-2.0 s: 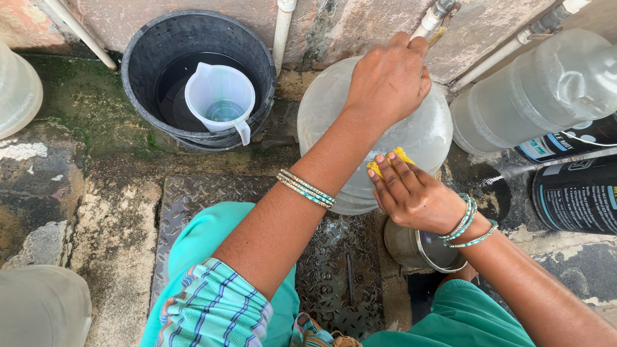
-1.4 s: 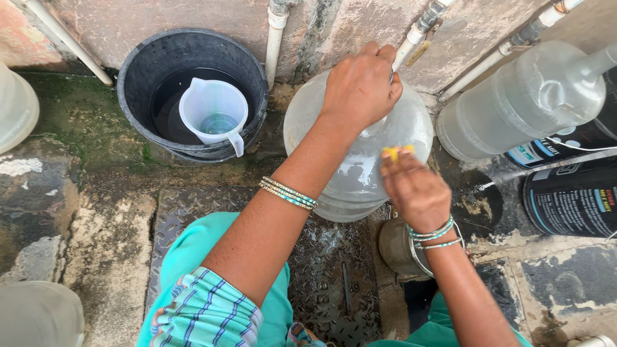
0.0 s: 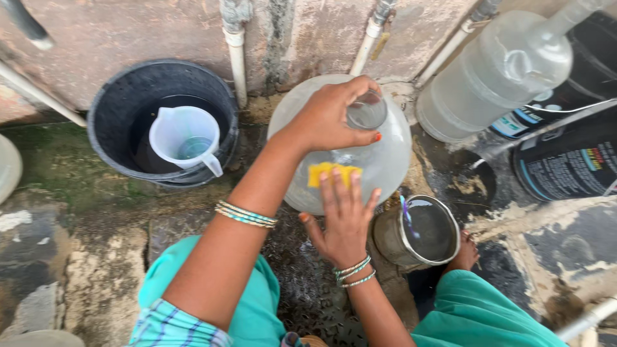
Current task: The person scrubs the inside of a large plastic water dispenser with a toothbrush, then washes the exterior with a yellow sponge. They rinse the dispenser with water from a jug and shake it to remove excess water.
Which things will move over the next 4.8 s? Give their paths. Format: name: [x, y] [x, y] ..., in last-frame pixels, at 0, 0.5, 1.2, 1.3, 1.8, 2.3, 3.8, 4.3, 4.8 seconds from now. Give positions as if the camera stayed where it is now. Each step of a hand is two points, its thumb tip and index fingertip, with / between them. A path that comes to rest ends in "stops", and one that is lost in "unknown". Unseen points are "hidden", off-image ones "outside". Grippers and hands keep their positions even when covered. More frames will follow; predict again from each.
large clear plastic water dispenser bottle: [339, 143] [339, 152] [332, 145] [331, 146] [334, 144] [333, 140] [325, 172] stops
yellow sponge: [334, 174] [331, 170] [326, 163] [359, 163] [353, 245] [345, 242] stops
translucent white plastic jug: [185, 138] [185, 138] [185, 138] [185, 138] [185, 138] [185, 138] [188, 132] [165, 131] [199, 131]
left hand: [380, 139]/[379, 96] [371, 159]/[382, 111] [377, 144]/[380, 104] [377, 148]/[381, 105] [379, 142]/[378, 99] [386, 131]/[372, 77] [223, 172]/[212, 158] [183, 144]/[180, 132] [205, 147]/[204, 141]
right hand: [305, 212]/[326, 176] [381, 150]/[385, 129] [304, 204]/[326, 165] [337, 198]/[361, 162] [356, 229]/[354, 226] [403, 177]/[399, 172] [355, 134]/[391, 102] [357, 144]/[392, 109] [352, 145]/[387, 107]

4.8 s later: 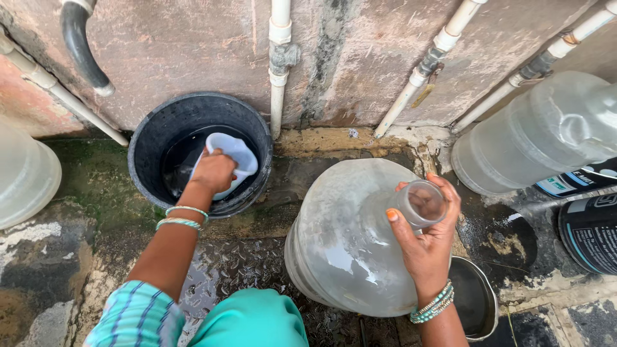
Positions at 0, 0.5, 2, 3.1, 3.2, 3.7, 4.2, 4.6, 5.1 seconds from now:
large clear plastic water dispenser bottle: [362, 236] [365, 236] [355, 244] [359, 229] [359, 228] [361, 229] [582, 99] [447, 186] [538, 150]
translucent white plastic jug: [229, 164] [264, 129] [367, 194] [239, 141] [214, 145] [211, 164] [223, 167] stops
left hand: [233, 178]/[233, 172] [240, 155]/[235, 133] [411, 168]/[376, 145] [240, 125]/[219, 124] [233, 138]/[211, 136] [257, 187]/[236, 170] [260, 55]/[266, 63] [399, 116]/[343, 76] [467, 202]/[511, 7]
right hand: [390, 213]/[434, 178] [370, 200]/[400, 172] [353, 195]/[386, 156] [368, 194]/[399, 164] [370, 197]/[402, 166] [369, 191]/[403, 164] outside [575, 266]/[541, 262] outside/[616, 234]

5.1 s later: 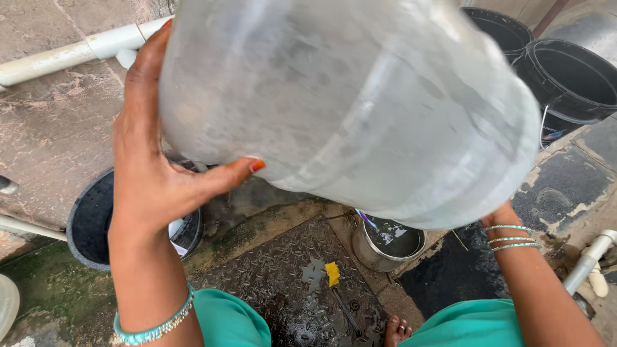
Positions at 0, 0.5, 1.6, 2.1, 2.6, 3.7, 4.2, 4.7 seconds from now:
large clear plastic water dispenser bottle: [347, 106] [330, 189] [331, 134] [333, 166] [329, 167] [326, 201] [372, 107] [315, 182]
left hand: [255, 166]/[172, 51] [262, 147]/[224, 133] [239, 150]/[195, 109] [255, 156]/[212, 136] [258, 159]/[223, 140] [257, 166]/[226, 162] [260, 150]/[190, 66] [245, 143]/[210, 136]
right hand: [494, 148]/[469, 136] [456, 200]/[442, 209] [485, 157]/[469, 167] [465, 181]/[449, 192] [460, 183]/[451, 195] [454, 200]/[445, 217] [520, 144]/[492, 140] [444, 194]/[430, 211]

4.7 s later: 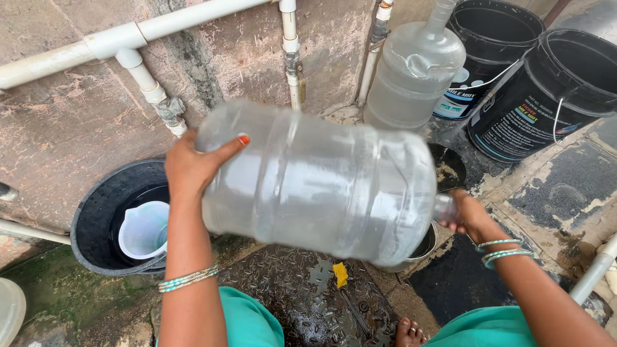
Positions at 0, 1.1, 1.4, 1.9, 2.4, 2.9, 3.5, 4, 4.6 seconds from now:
large clear plastic water dispenser bottle: [318, 183] [329, 107] [357, 121] [339, 120] [330, 157] [293, 200] [293, 206] [293, 207] [288, 217]
left hand: [243, 145]/[207, 138] [235, 168]/[115, 63] [273, 157]/[194, 74] [234, 138]/[175, 97] [243, 141]/[206, 124] [238, 165]/[201, 171] [243, 174]/[204, 179] [243, 178]/[203, 187] [236, 189]/[200, 200]
right hand: [454, 193]/[439, 211] [515, 142]/[483, 141] [500, 154]/[469, 161] [527, 141]/[507, 148] [489, 167]/[471, 180] [428, 206]/[424, 226] [412, 206]/[404, 219] [421, 212]/[405, 215] [391, 243]/[396, 242]

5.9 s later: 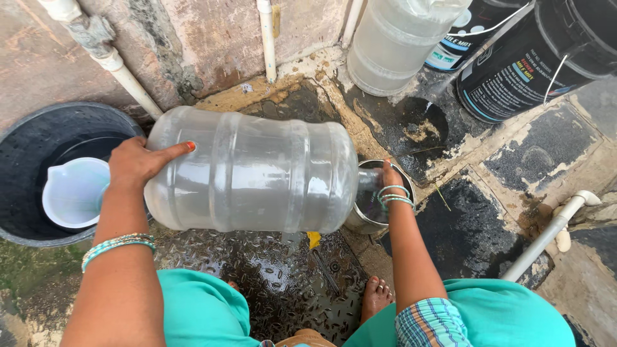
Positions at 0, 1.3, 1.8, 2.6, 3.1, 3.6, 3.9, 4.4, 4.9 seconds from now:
large clear plastic water dispenser bottle: [254, 172] [293, 91] [295, 134] [352, 113] [333, 100] [295, 163] [337, 89] [347, 106] [354, 65]
left hand: [193, 149]/[151, 150] [177, 59]/[104, 14] [188, 78]/[131, 72] [229, 107]/[185, 62] [180, 109]/[170, 80] [202, 109]/[147, 103] [215, 74]/[139, 2] [246, 72]/[173, 7] [195, 89]/outside
right hand: [389, 149]/[375, 165] [478, 109]/[448, 121] [444, 132]/[431, 149] [495, 119]/[490, 128] [575, 91]/[537, 92] [440, 142]/[426, 162] [491, 115]/[470, 116] [488, 131]/[468, 133] [540, 96]/[513, 85]

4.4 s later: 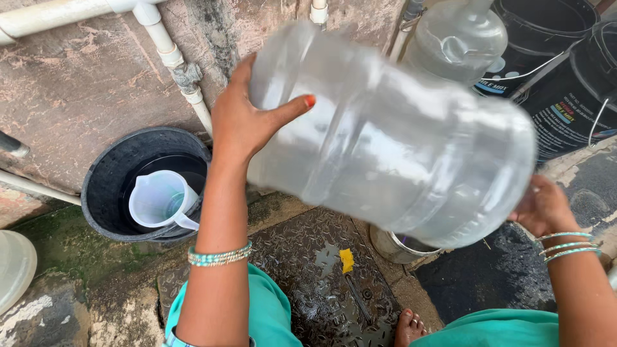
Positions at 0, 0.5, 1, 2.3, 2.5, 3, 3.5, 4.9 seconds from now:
large clear plastic water dispenser bottle: [388, 140] [398, 105] [365, 174] [364, 162] [362, 168] [403, 107] [356, 174] [343, 141]
left hand: [309, 108]/[257, 60] [274, 119]/[207, 34] [291, 130]/[246, 117] [281, 131]/[249, 123] [279, 133]/[249, 128] [291, 110]/[243, 43] [289, 132]/[242, 111] [271, 119]/[222, 91]
right hand: [529, 170]/[508, 171] [579, 137]/[551, 126] [508, 174]/[491, 186] [513, 165]/[498, 171] [508, 166]/[494, 177] [573, 145]/[543, 131] [488, 186]/[474, 197] [488, 171]/[472, 178]

